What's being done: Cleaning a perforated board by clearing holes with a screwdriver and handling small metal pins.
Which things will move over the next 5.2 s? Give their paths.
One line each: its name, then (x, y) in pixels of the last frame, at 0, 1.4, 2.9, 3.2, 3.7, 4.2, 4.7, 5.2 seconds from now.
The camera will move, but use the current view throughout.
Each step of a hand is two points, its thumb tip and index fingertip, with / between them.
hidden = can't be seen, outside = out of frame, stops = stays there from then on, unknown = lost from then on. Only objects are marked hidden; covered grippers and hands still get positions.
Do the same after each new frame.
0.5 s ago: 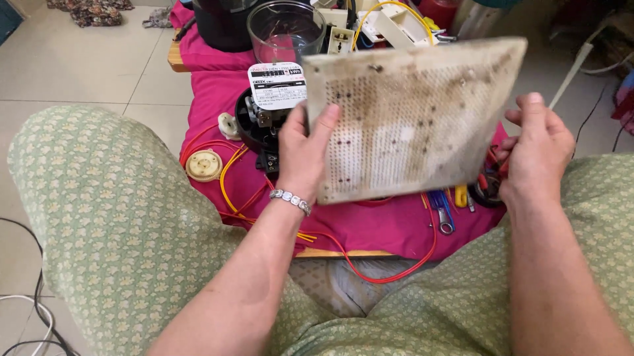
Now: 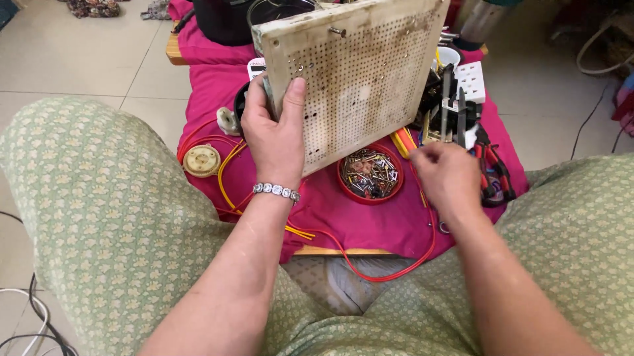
dirty white perforated board: (355, 84) (337, 108) (329, 115) stops
long red-handled screwdriver: hidden (439, 131) (385, 143) (385, 142) (385, 140) stops
left hand: (302, 81)/(287, 76) (283, 103)/(267, 108) (257, 63)/(251, 79) stops
right hand: (416, 158)/(417, 156) (430, 151)/(451, 119) (413, 186)/(398, 149) (414, 183)/(400, 147) (417, 181)/(401, 145) (421, 166)/(399, 145) (426, 160)/(400, 147) (445, 139)/(413, 149)

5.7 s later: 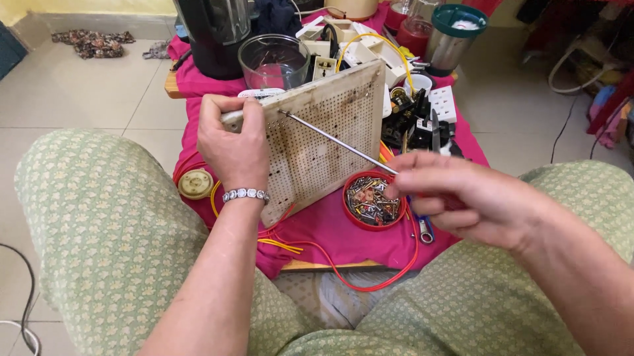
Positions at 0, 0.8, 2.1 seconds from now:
left hand: (249, 102)/(243, 112) (245, 109)/(253, 101) (246, 108)/(252, 106)
right hand: (403, 183)/(388, 172) (405, 177)/(384, 177) (397, 198)/(389, 184)

